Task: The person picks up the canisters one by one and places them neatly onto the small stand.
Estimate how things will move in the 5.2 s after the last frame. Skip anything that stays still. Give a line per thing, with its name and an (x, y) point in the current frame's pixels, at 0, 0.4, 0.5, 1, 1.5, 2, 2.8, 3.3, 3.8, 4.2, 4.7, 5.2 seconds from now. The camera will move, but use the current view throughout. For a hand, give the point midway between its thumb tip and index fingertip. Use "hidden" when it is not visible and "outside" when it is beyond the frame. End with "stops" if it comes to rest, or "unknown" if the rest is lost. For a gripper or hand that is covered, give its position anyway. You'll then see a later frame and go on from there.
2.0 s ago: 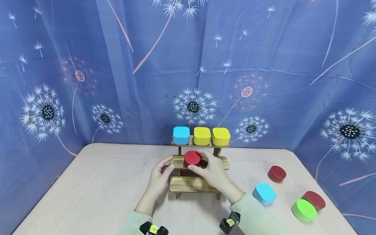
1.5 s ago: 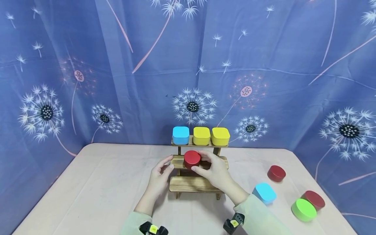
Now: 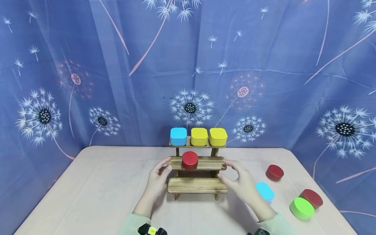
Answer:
green oval canister: (302, 208) (302, 208) (302, 208) (302, 208) (302, 208) (302, 208) (300, 208) (298, 207) (295, 206) (284, 202) stops
red oval canister: (311, 198) (311, 198) (311, 198) (311, 198) (311, 198) (311, 198) (311, 198) (311, 198) (311, 198) (312, 203) (317, 209) (320, 209)
right hand: (223, 168) (230, 171) (234, 172) (249, 174) (267, 177) (285, 178) (303, 182) (314, 188) (304, 188) (282, 188) (279, 193) (283, 197)

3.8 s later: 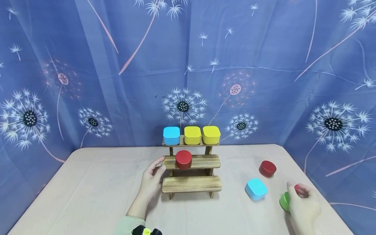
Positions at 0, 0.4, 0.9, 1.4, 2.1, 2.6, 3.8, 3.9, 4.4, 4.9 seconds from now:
green oval canister: (287, 201) (277, 197) (276, 196) (277, 196) (277, 186) (270, 176) (242, 167) (240, 166) (232, 164) (227, 163)
red oval canister: (301, 191) (303, 197) (308, 203) (310, 204) (306, 205) stops
right hand: (295, 183) (274, 183) (272, 188) (275, 192) (276, 182) (270, 171) (242, 164) (241, 164) (233, 162) (228, 162)

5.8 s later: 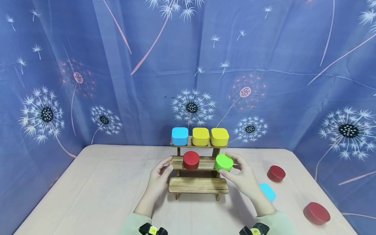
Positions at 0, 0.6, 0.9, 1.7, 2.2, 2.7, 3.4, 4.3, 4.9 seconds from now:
green oval canister: (224, 163) (218, 163) (216, 163) (215, 162) stops
right hand: (225, 162) (220, 162) (218, 162) (220, 162) (218, 161) (218, 162) (222, 165) (234, 172) (247, 177)

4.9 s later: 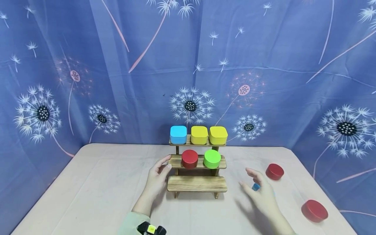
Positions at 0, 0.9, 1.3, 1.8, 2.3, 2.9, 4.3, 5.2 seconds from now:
blue square canister: (257, 187) (257, 187) (257, 187) (262, 191) (262, 191) (263, 190) (254, 186) (249, 184)
right hand: (245, 175) (256, 175) (260, 176) (261, 180) (261, 185) (263, 187) (256, 184) (251, 182)

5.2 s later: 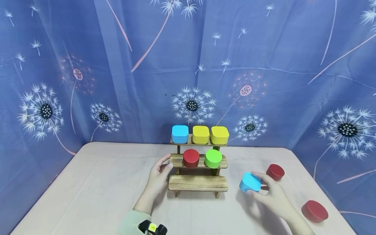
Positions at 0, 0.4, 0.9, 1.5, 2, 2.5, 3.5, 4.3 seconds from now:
blue square canister: (250, 183) (246, 183) (240, 183) (231, 185) (222, 186) (213, 186) (195, 185) (187, 185)
right hand: (252, 182) (247, 182) (242, 181) (232, 183) (223, 185) (213, 187) (195, 186) (188, 186)

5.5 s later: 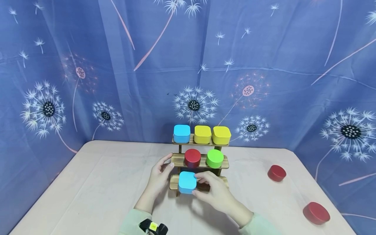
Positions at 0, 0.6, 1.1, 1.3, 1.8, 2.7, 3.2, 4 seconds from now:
right hand: (195, 184) (191, 182) (190, 183) (191, 183) (197, 185) (216, 186) (229, 186) (251, 185)

